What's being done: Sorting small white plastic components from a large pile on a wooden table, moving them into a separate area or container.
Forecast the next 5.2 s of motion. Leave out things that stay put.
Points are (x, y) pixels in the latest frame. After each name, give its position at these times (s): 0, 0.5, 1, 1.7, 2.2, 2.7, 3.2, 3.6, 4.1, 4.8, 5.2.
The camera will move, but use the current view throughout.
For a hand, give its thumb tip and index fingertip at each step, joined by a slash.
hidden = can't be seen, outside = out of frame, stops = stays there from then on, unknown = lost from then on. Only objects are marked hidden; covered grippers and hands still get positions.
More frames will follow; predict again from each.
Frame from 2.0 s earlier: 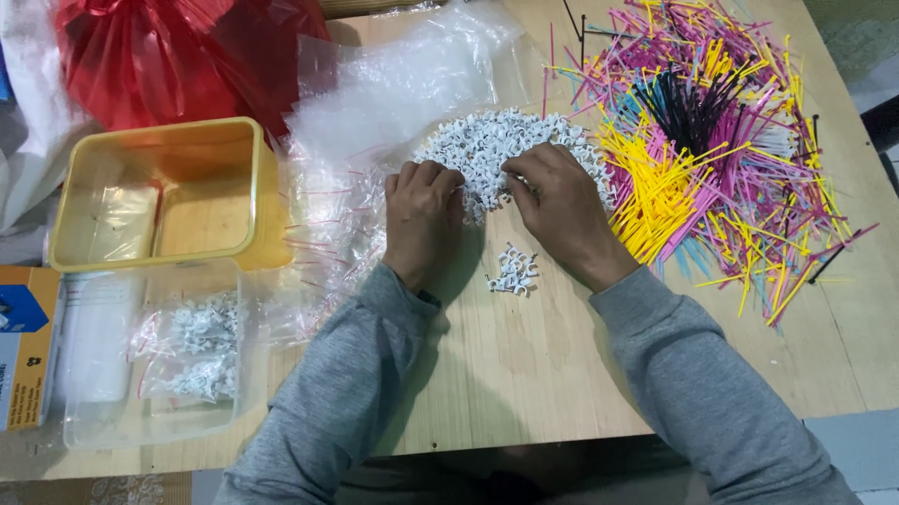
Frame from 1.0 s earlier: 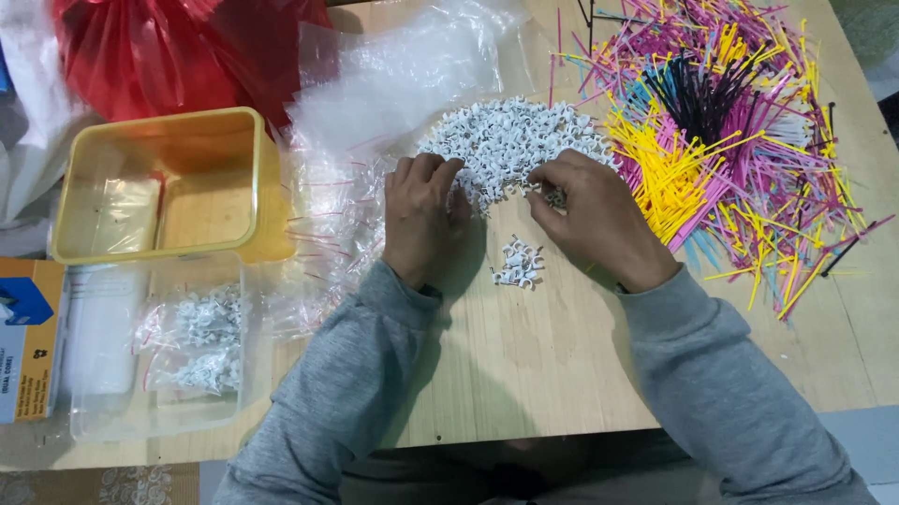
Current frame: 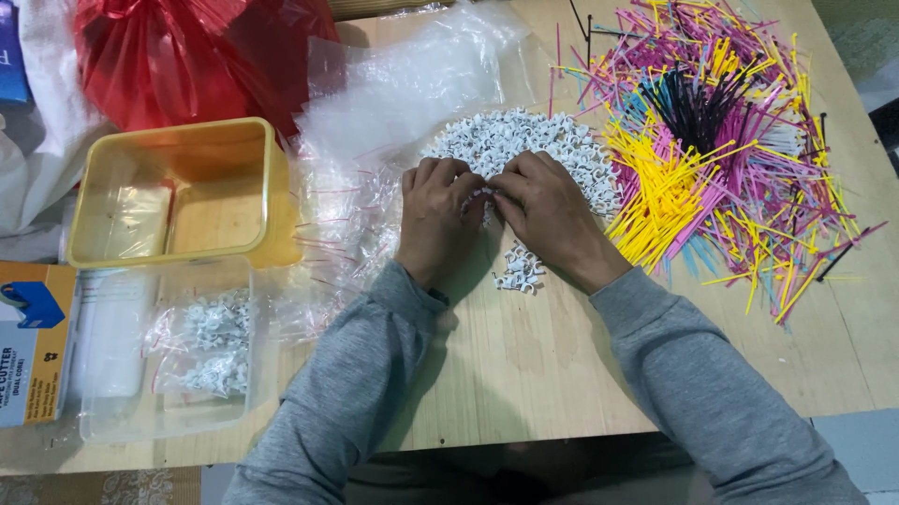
left hand: (479, 194)/(481, 186) (471, 184)/(480, 179) (488, 209)/(495, 200) (499, 289)/(505, 252) (520, 290)/(511, 247) (468, 224)/(474, 211) (468, 213)/(475, 201) (474, 220)/(481, 206) (474, 219)/(483, 206) (471, 224)/(470, 207) (471, 223)/(470, 207)
right hand: (494, 196)/(490, 186) (502, 187)/(498, 184) (523, 229)/(518, 229) (537, 290)/(527, 247) (541, 263)/(534, 246) (510, 210)/(503, 195) (501, 203)/(498, 196) (515, 233)/(515, 234) (526, 204)/(523, 194) (489, 207)/(486, 194) (496, 196)/(492, 192)

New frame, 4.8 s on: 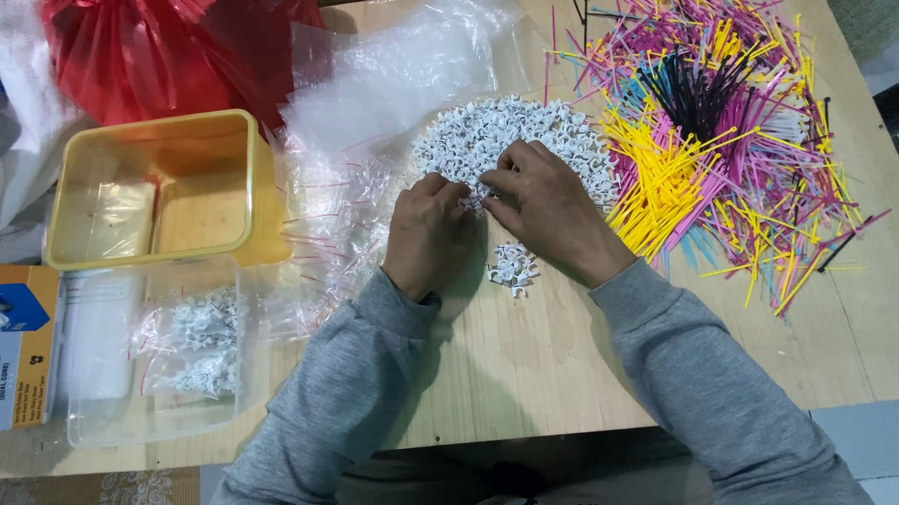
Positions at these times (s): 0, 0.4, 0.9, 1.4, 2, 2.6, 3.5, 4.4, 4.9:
left hand: (467, 215)/(466, 198) (467, 215)/(466, 198) (482, 245)/(488, 211) (497, 275)/(504, 241) (452, 208)/(454, 195) (451, 181)/(461, 164) (475, 185)/(477, 176) (519, 279)/(518, 250) (509, 296)/(506, 252)
right hand: (486, 198)/(482, 184) (493, 186)/(488, 182) (519, 245)/(513, 241) (524, 273)/(518, 253) (507, 198)/(485, 189) (492, 204)/(486, 185) (489, 213)/(484, 194) (544, 293)/(521, 226) (525, 286)/(514, 250)

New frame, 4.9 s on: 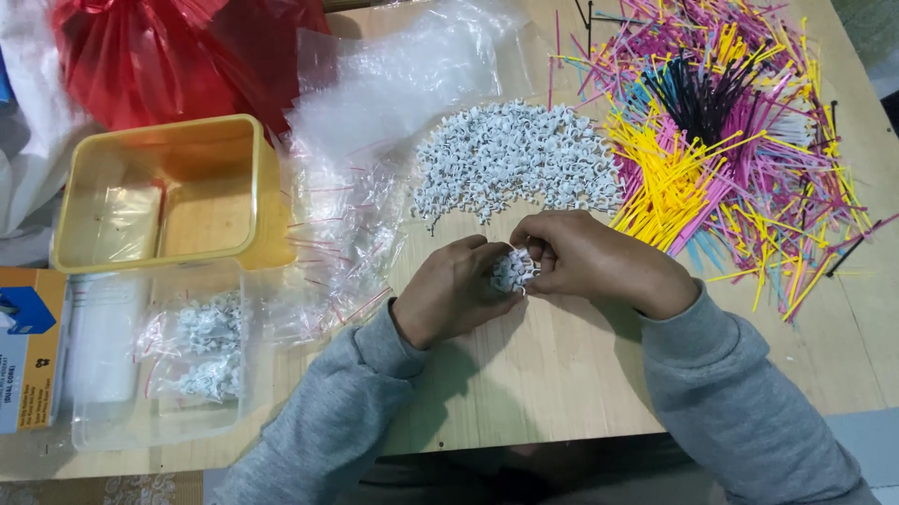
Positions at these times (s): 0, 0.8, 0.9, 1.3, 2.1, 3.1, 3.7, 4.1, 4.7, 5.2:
left hand: (513, 301)/(510, 256) (461, 217)/(460, 213) (467, 218)/(466, 209) (469, 216)/(472, 207) (463, 209)/(467, 195) (484, 235)/(493, 221) stops
right hand: (529, 292)/(519, 254) (503, 219)/(490, 210) (503, 221)/(488, 212) (510, 219)/(499, 206) (540, 179)/(533, 163) (556, 201)/(547, 178) (554, 193)/(546, 182) (546, 199)/(537, 185) (539, 198)/(532, 185) (530, 202)/(524, 192)

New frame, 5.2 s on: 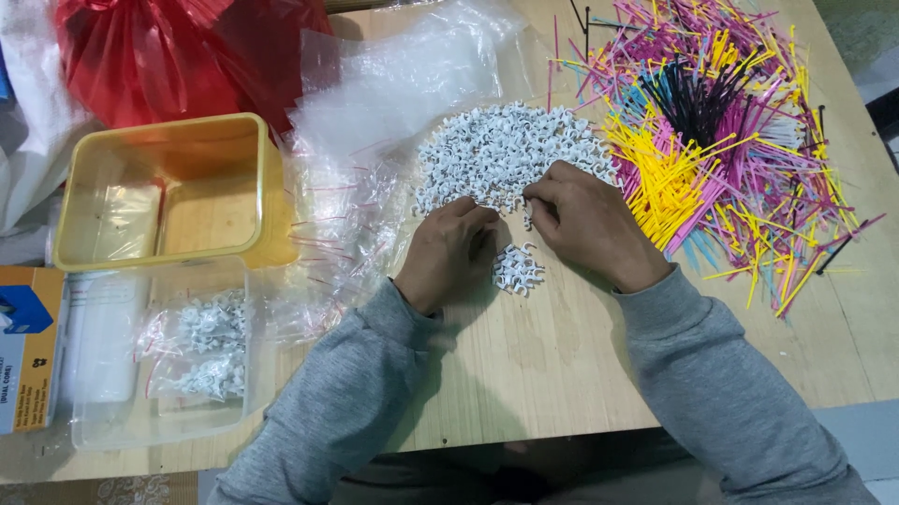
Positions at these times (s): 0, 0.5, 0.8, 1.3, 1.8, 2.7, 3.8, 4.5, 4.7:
left hand: (489, 238)/(496, 222) (490, 237)/(498, 223) (490, 237)/(497, 222) (491, 239)/(498, 225) (487, 245)/(495, 225) (521, 304)/(505, 243) (338, 193)/(336, 157) (367, 215)/(348, 194) (358, 201)/(350, 193)
right hand: (532, 203)/(526, 194) (520, 204)/(518, 195) (524, 192)/(522, 186) (534, 177)/(533, 175) (524, 221)/(518, 222) (543, 254)/(531, 237) (495, 227)/(492, 225) stops

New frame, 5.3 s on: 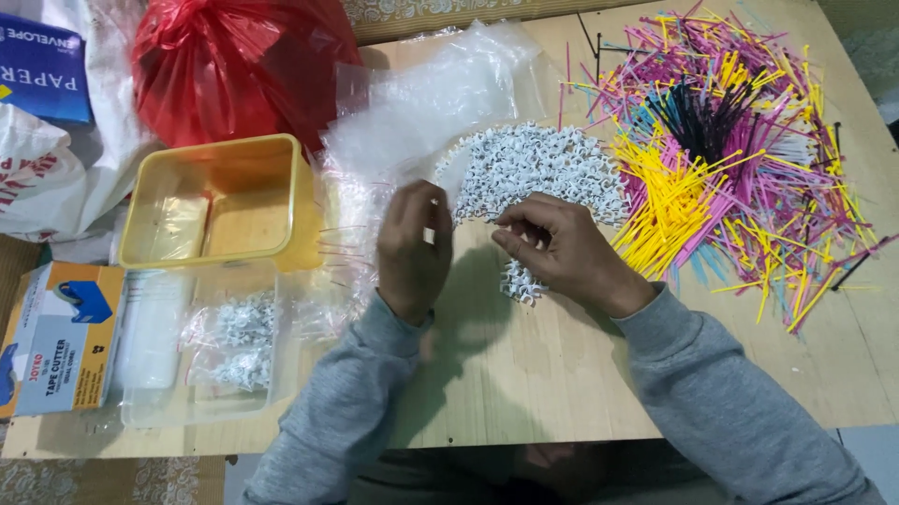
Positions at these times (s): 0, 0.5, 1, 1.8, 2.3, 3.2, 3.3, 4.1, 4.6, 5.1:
small bunch of white plastic clips: (523, 282) (523, 282) (523, 282) (523, 282) (513, 284) (509, 281) (509, 281) (509, 281) (509, 281) (490, 285)
small clear zip bag: (444, 182) (473, 211) (494, 243) (485, 231) (473, 228) (485, 233) (491, 236) (496, 245) (465, 218) (436, 202)
left hand: (437, 201)/(443, 195) (490, 233)/(484, 236) (514, 254)/(507, 198) (502, 238)/(488, 196) (496, 231)/(478, 192) (508, 240)/(493, 195) (514, 245)/(503, 199) (528, 255)/(514, 206) (491, 216)/(476, 183) (466, 193)/(438, 163)
right hand: (498, 233)/(497, 225) (502, 222)/(492, 222) (502, 227)/(505, 223) (507, 229)/(499, 214) (535, 300)/(496, 271) (535, 261)/(517, 244) (529, 244)/(516, 227) (503, 228)/(495, 216) (534, 231)/(530, 221) (470, 299)/(480, 290)

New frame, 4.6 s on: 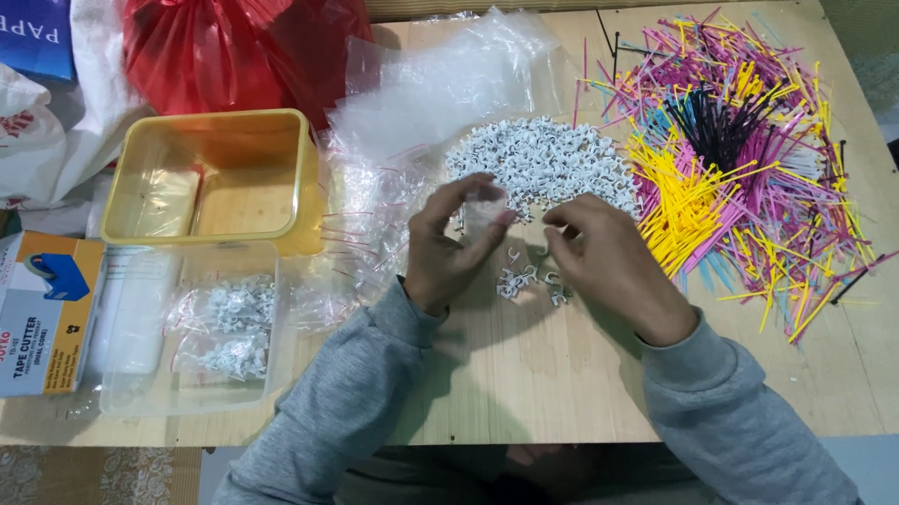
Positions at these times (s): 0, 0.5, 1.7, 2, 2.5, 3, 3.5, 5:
small bunch of white plastic clips: (528, 281) (505, 287) (513, 277) (519, 277) (552, 288) (552, 288) (548, 282) (527, 281)
small clear zip bag: (482, 216) (453, 197) (486, 220) (487, 221) (509, 241) (510, 246) (499, 223) (495, 222)
left hand: (509, 215)/(496, 180) (484, 190)/(458, 157) (512, 224)/(498, 182) (515, 225)/(502, 181) (533, 251)/(525, 199) (535, 256)/(527, 203) (523, 229)/(509, 188) (519, 229)/(504, 191)
right hand: (549, 233)/(544, 222) (479, 299)/(488, 290) (518, 287)/(503, 280) (529, 275)/(511, 267) (538, 235)/(526, 213) (529, 231)/(518, 209) (549, 292)/(538, 257) (532, 285)/(524, 279)

